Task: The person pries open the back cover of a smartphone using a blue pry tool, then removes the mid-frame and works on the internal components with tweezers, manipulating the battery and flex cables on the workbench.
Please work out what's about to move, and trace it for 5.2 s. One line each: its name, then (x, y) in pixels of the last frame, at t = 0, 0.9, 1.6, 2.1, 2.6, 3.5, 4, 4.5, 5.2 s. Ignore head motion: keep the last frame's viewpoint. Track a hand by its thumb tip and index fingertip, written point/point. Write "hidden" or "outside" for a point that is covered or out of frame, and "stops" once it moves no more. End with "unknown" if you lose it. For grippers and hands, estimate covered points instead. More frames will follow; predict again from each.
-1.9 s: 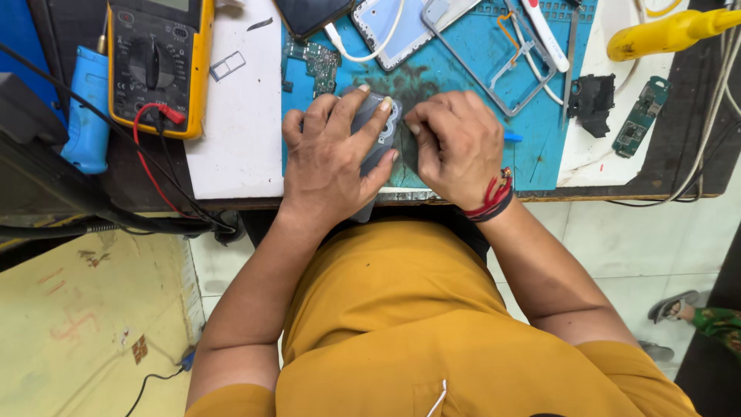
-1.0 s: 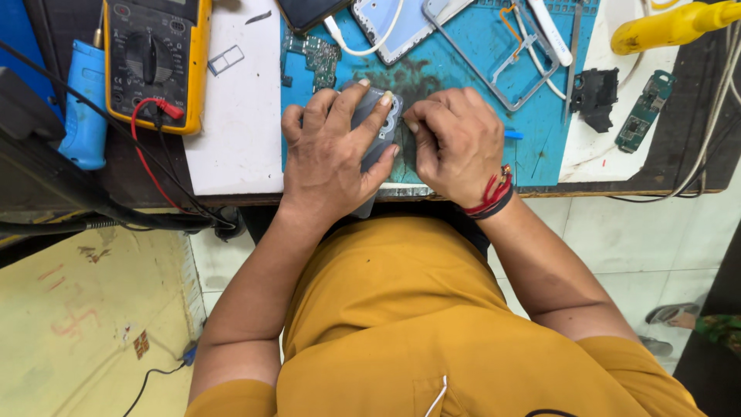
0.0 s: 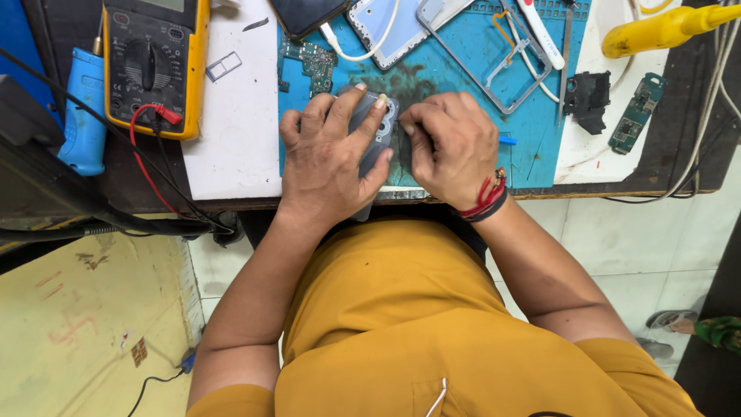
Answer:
gray phone back cover: (359, 148) (363, 146) (364, 145) (364, 145) (364, 145) (362, 145) (360, 136) stops
blue pry tool with metal blade: (455, 133) (455, 132) (456, 133) (455, 133) (454, 134) (454, 135) (455, 131) (432, 189) (463, 163)
left hand: (384, 154)/(378, 104) (376, 145)/(381, 95) (374, 146)/(380, 96) (374, 144)/(379, 96) (373, 145)/(379, 95) (374, 145)/(379, 96) (368, 114)/(360, 66) (375, 205)/(373, 199) (345, 199)/(349, 170)
right hand: (415, 123)/(411, 118) (410, 126)/(408, 122) (415, 122)/(410, 117) (415, 124)/(411, 119) (410, 127)/(408, 123) (410, 128)/(408, 124) (429, 109)/(437, 101) (393, 202)/(392, 196) (445, 155)/(438, 145)

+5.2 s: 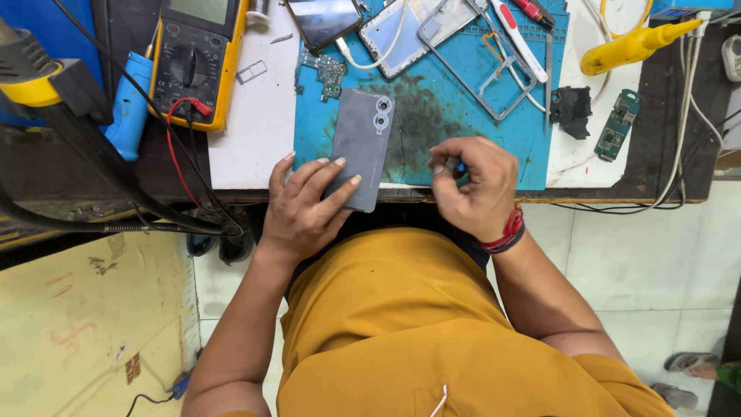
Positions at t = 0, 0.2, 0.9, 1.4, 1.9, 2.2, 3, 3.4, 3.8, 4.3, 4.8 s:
gray phone back cover: (361, 149) (352, 155) (366, 144) (342, 139) stops
blue pry tool with metal blade: (461, 169) (471, 173) (472, 163) (461, 151) (462, 169) (462, 169) (460, 163) stops
left hand: (350, 208)/(355, 179) (337, 199)/(342, 189) (403, 178)/(396, 126) (400, 172)/(392, 128) (397, 175)/(394, 133) stops
right hand: (444, 162)/(437, 152) (454, 168)/(455, 155) (444, 157)/(446, 149) (424, 148)/(424, 140) (423, 179)/(416, 168) (422, 174)/(416, 164) (422, 162)/(417, 153) stops

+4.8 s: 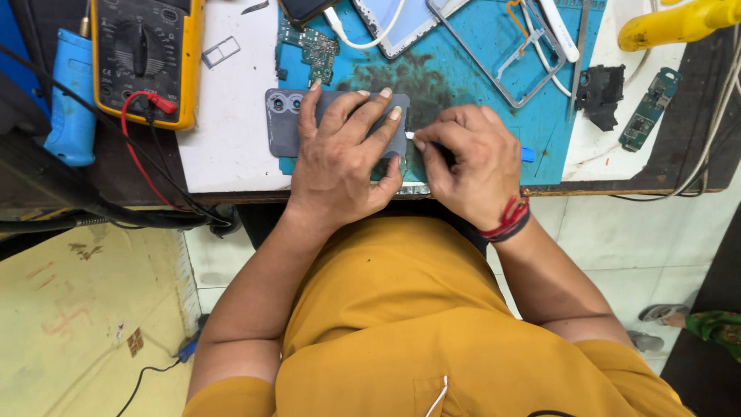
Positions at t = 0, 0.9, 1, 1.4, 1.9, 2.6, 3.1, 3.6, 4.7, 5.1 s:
right hand: (425, 145)/(423, 137) (426, 141)/(426, 137) (424, 138)/(421, 132) (425, 140)/(423, 132) (424, 134)/(423, 128) (425, 138)/(425, 131) (426, 136)/(427, 131) (424, 127)/(426, 122) stops

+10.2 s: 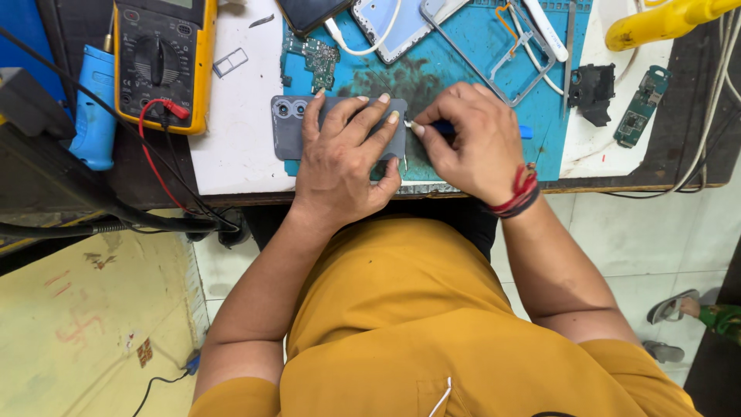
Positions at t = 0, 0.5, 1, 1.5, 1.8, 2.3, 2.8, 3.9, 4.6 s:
blue pry tool with metal blade: (468, 129) (466, 127) (463, 121) (433, 214) (421, 214) (455, 149) (458, 125) (464, 142) (464, 138)
left hand: (396, 162)/(393, 117) (395, 161)/(393, 117) (396, 160)/(393, 110) (389, 212)/(382, 209) (358, 220)/(340, 222) (268, 242)/(261, 244) (407, 154)/(397, 120) (407, 162)/(399, 132) (409, 160)/(399, 132)
right hand: (417, 132)/(421, 126) (424, 116)/(430, 113) (428, 111)/(436, 107) (406, 217)/(404, 208) (395, 225)/(386, 218) (427, 141)/(430, 126) (425, 127)/(404, 103) (426, 136)/(410, 121) (428, 140)/(409, 119)

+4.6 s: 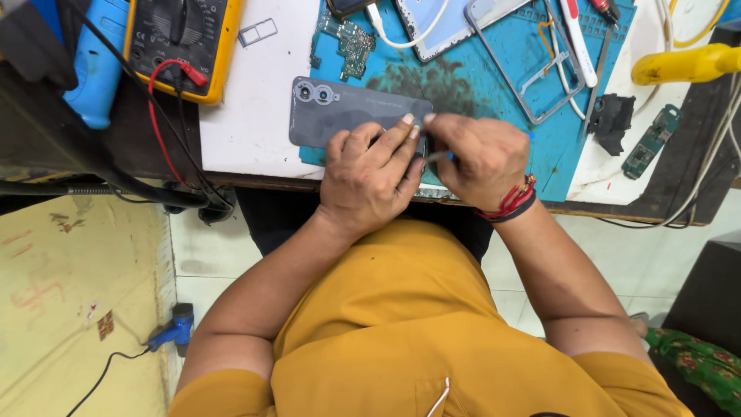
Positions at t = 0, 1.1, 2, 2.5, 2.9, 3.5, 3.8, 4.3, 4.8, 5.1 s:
gray phone back cover: (360, 119) (359, 120) (360, 120) (359, 117) (349, 121) (398, 179) (361, 136) (371, 146) (424, 188) (436, 218)
blue pry tool with metal blade: (477, 147) (479, 149) (477, 149) (482, 134) (549, 112) (556, 76) stops
left hand: (419, 161)/(414, 131) (415, 160)/(409, 130) (416, 161)/(411, 132) (403, 166)/(400, 110) (393, 138)/(382, 87) (394, 143)/(398, 142) (321, 91)/(336, 117) (338, 111)/(348, 99) (413, 165)/(409, 156) (416, 188)/(416, 186)
right hand: (442, 143)/(427, 120) (442, 148)/(425, 121) (443, 143)/(426, 109) (462, 106)/(475, 79) (524, 66)/(566, 37) (464, 124)/(449, 122) (407, 164)/(401, 170) (409, 158)/(405, 164) (431, 180)/(436, 179) (441, 203)/(445, 202)

